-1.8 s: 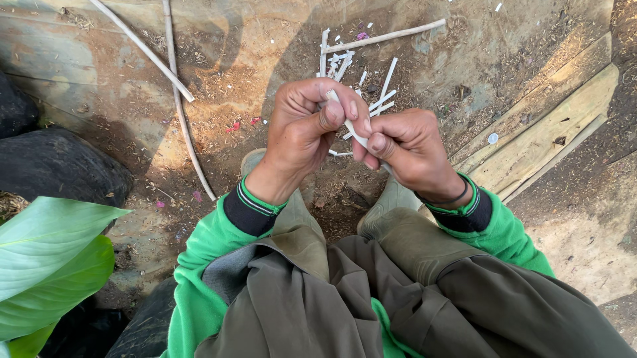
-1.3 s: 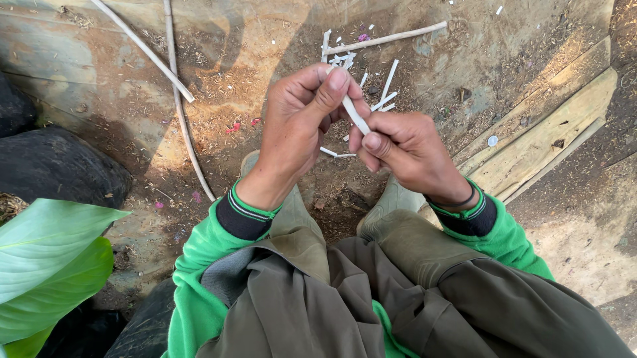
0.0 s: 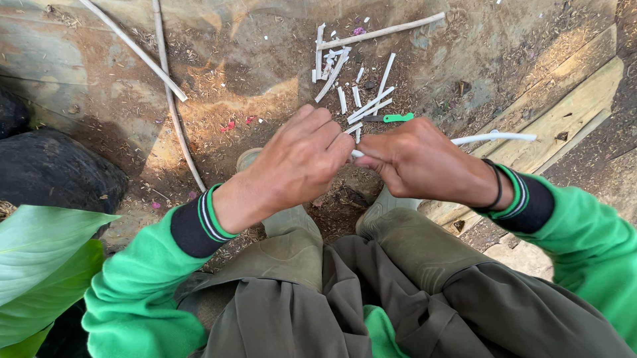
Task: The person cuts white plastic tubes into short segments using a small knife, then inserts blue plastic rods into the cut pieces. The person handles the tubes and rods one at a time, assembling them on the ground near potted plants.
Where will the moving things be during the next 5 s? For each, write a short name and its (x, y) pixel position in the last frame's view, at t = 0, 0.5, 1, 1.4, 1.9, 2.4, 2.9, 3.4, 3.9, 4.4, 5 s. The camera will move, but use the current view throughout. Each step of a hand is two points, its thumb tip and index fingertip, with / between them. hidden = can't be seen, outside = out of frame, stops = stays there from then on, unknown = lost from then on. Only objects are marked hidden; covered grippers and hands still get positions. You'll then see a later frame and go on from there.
white plastic tube (cable sheath): (438, 145) (468, 135) (365, 163) (369, 159) (467, 133) (369, 129) (341, 119) (338, 121) (336, 121) (337, 125) (360, 148)
left hand: (339, 150)/(335, 154) (352, 159)/(340, 172) (353, 167)/(350, 160) (348, 157)/(344, 161) (352, 167)/(337, 172) (332, 117)/(317, 90) (332, 121)/(334, 118) (329, 124)/(330, 122) (327, 123)/(328, 122) (332, 129)/(322, 131) (327, 125)/(335, 120)
right hand: (363, 160)/(385, 162) (378, 155)/(395, 161) (375, 166)/(397, 193) (371, 173)/(391, 178) (375, 167)/(398, 170) (379, 129)/(367, 159) (341, 124)/(339, 129) (335, 128)/(334, 126) (334, 127)/(334, 135) (337, 130)/(339, 143) (358, 124)/(348, 156)

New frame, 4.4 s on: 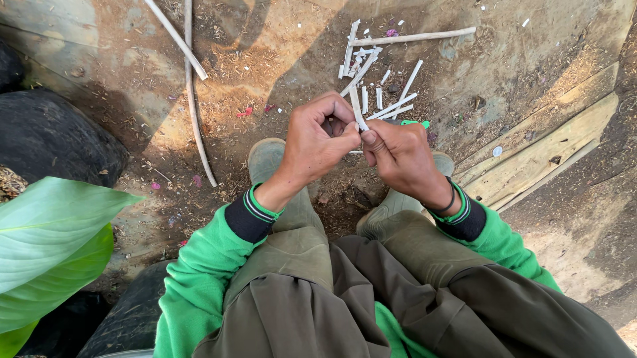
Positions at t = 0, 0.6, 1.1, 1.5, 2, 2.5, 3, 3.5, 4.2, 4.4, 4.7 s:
white plastic tube (cable sheath): (362, 125) (384, 151) (377, 124) (377, 122) (368, 120) (375, 116) (387, 150) (374, 110) (387, 160) (375, 144) (364, 108)
blue and black wire rod: hidden hidden hidden hidden hidden hidden (364, 106) (366, 99) (356, 99) (353, 91) (356, 97)
left hand: (356, 128)/(346, 129) (354, 124)/(364, 120) (363, 115)/(365, 109) (364, 115)/(369, 105) (357, 115)/(358, 112) (368, 112)/(367, 108) (358, 108)/(354, 110) (359, 96)/(354, 93) (347, 100)/(350, 102) (346, 89)/(352, 91) (351, 85)/(345, 91)
right hand: (363, 131)/(361, 144) (386, 127)/(369, 157) (373, 133)/(367, 126) (371, 130)/(366, 116) (371, 125)/(362, 124) (375, 121)/(366, 128) (380, 117)/(372, 142) (370, 116)/(374, 109) (373, 113)/(366, 135) (367, 106)/(357, 125) (362, 109)/(364, 107)

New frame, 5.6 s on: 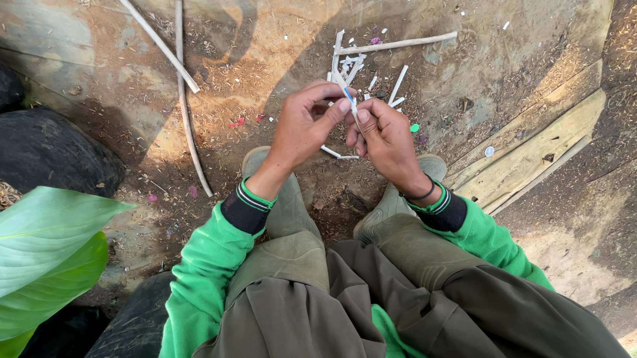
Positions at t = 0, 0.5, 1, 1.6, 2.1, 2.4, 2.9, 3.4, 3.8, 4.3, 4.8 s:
white plastic tube (cable sheath): (356, 119) (346, 107) (421, 149) (392, 93) (475, 170) (488, 190) (447, 169) (520, 183) (509, 219) (500, 217) (516, 218)
blue and black wire rod: (349, 97) (347, 99) (345, 101) (387, 75) (360, 135) (379, 212) (424, 162) (409, 191) (383, 245) (386, 260) (400, 261)
left hand: (345, 102)/(349, 95) (348, 109)/(342, 108) (348, 99)/(350, 107) (343, 117)/(345, 91) (343, 140)/(345, 132) (347, 218)/(342, 209) (315, 175)/(326, 156) (411, 201)/(392, 192) (364, 255)/(356, 246) (369, 269)/(354, 260) (381, 268)/(366, 261)
right hand: (360, 110)/(351, 121) (353, 117)/(359, 121) (359, 105)/(369, 108) (395, 91)/(404, 98) (373, 144)/(373, 142) (397, 213)/(394, 205) (459, 178)/(461, 180) (430, 199)/(431, 192) (411, 256)/(413, 242) (407, 267)/(415, 250) (425, 265)/(425, 245)

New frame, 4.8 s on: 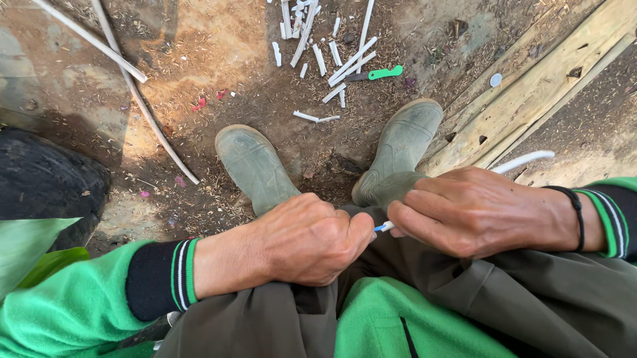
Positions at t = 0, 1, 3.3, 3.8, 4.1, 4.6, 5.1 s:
white plastic tube (cable sheath): (503, 167) (321, 44) outside outside outside (238, 179) (235, 224)
blue and black wire rod: (378, 229) hidden hidden hidden (289, 42) hidden hidden
left hand: (361, 238)/(344, 233) (310, 59)/(337, 41) unknown
right hand: (406, 230)/(402, 210) (327, 98)/(318, 84) outside/(256, 15) (250, 3)/(253, 21) (301, 48)/(298, 76) (417, 186)/(431, 170) (424, 262)/(457, 261)

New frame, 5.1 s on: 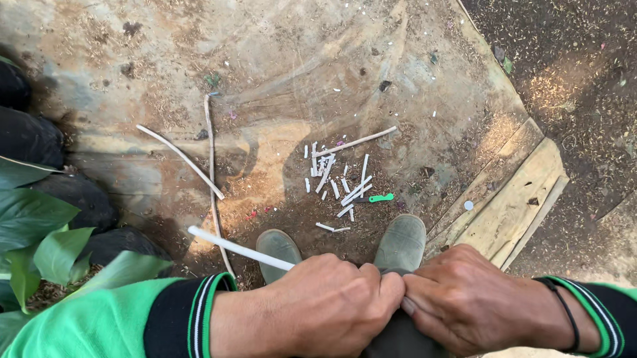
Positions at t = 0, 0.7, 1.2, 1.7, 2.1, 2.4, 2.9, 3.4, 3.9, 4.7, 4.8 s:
white plastic tube (cable sheath): (274, 262) (291, 270) (279, 278) (230, 231) (254, 226) (281, 231) (305, 225) (263, 273) (270, 278) (278, 239) (280, 239)
blue and black wire rod: hidden (432, 333) (424, 328) (362, 213) (402, 203) (442, 223) (436, 253) (427, 289) (417, 336) (418, 284) (418, 276)
left hand: (376, 311)/(369, 295) (391, 334)/(369, 328) (369, 335)/(354, 328) (314, 244)/(318, 235) (352, 241)/(354, 224) (426, 254)/(405, 250) (440, 233)/(425, 221) (377, 326)/(356, 320) (368, 341)/(340, 334) (327, 287)/(324, 280) (337, 284)/(325, 279)
right hand: (408, 308)/(432, 307) outside/(487, 349) (462, 356)/(479, 336) (496, 289)/(451, 255) (497, 299)/(481, 245) (425, 219)/(415, 194) (416, 231)/(420, 221) (413, 312)/(447, 307) (433, 343)/(468, 324) (532, 227)/(527, 200) (489, 242)/(483, 218)

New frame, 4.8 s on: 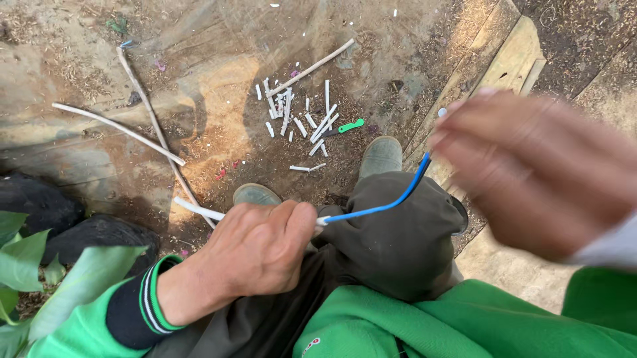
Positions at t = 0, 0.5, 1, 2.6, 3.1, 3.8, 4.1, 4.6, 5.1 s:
white plastic tube (cable sheath): (219, 216) (224, 259) (213, 261) (228, 139) stops
blue and black wire rod: (386, 207) (358, 267) (405, 293) (239, 81) (238, 90) (226, 81) (215, 78) (220, 67) (224, 81)
left hand: (309, 232)/(295, 231) (326, 280)/(313, 276) (304, 303)/(279, 306) unknown
right hand: (447, 166)/(439, 142) (371, 265)/(396, 257) (469, 297)/(479, 273) (285, 116)/(290, 134) (288, 129)/(286, 137) (277, 122)/(273, 127) (287, 119)/(281, 122) (288, 115)/(288, 123) (284, 122)/(282, 120)

